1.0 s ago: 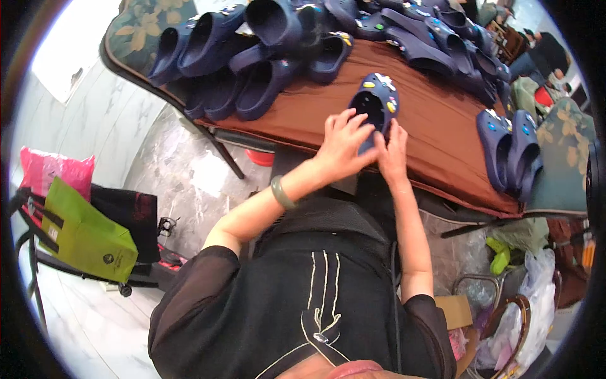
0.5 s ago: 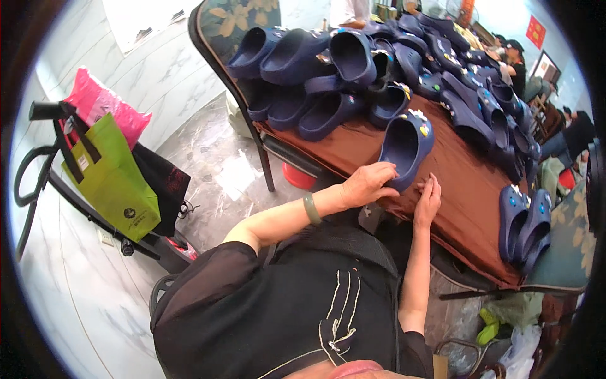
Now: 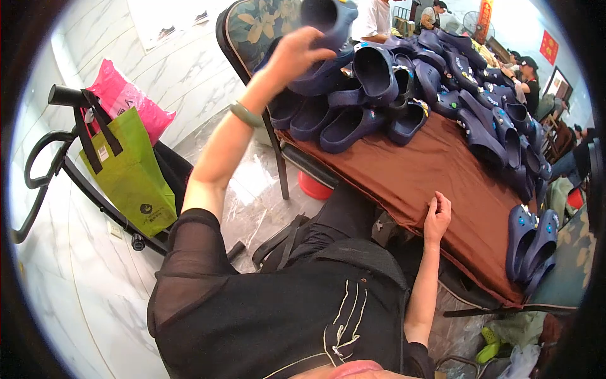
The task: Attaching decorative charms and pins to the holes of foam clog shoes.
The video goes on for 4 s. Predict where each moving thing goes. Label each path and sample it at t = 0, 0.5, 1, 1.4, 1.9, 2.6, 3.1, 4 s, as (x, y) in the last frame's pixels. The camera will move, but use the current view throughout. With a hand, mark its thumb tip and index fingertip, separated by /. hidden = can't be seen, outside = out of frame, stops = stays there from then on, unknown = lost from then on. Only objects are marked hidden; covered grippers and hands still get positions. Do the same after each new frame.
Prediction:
navy clog with yellow and white charms: (327, 24) (306, 36) stops
navy clog with blue and white charms: (543, 243) (543, 243) (543, 243) (543, 243) (543, 246) (435, 197) (415, 190) (410, 190)
blue and white lettering charm: hidden hidden hidden hidden hidden (462, 190) (445, 195) (450, 185)
left hand: (332, 54)/(324, 38) (297, 52)/(291, 39) (310, 68)/(301, 34) (303, 50)/(294, 25) (401, 155)/(415, 146) (397, 187)/(405, 181) (428, 173)/(424, 183) (421, 196)/(426, 194)
right hand: (436, 198)/(437, 193) (435, 199)/(436, 193) (435, 201)/(437, 194) (466, 217)/(481, 208) (519, 265)/(532, 262) (432, 216)/(438, 214) (438, 204)/(443, 184) (462, 177)/(452, 180)

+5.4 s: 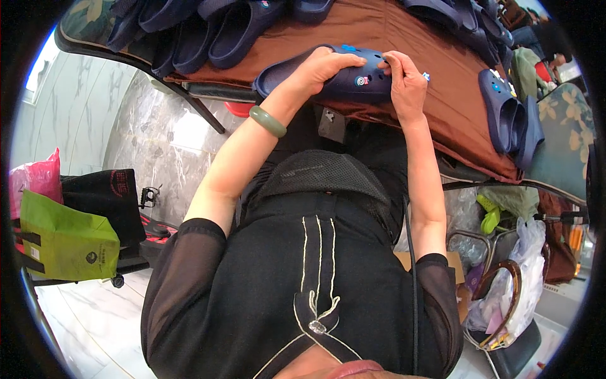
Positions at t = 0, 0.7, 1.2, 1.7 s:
right hand: (386, 58)/(382, 56) (352, 82)/(367, 77) (358, 78)/(368, 86) (361, 79)/(372, 87)

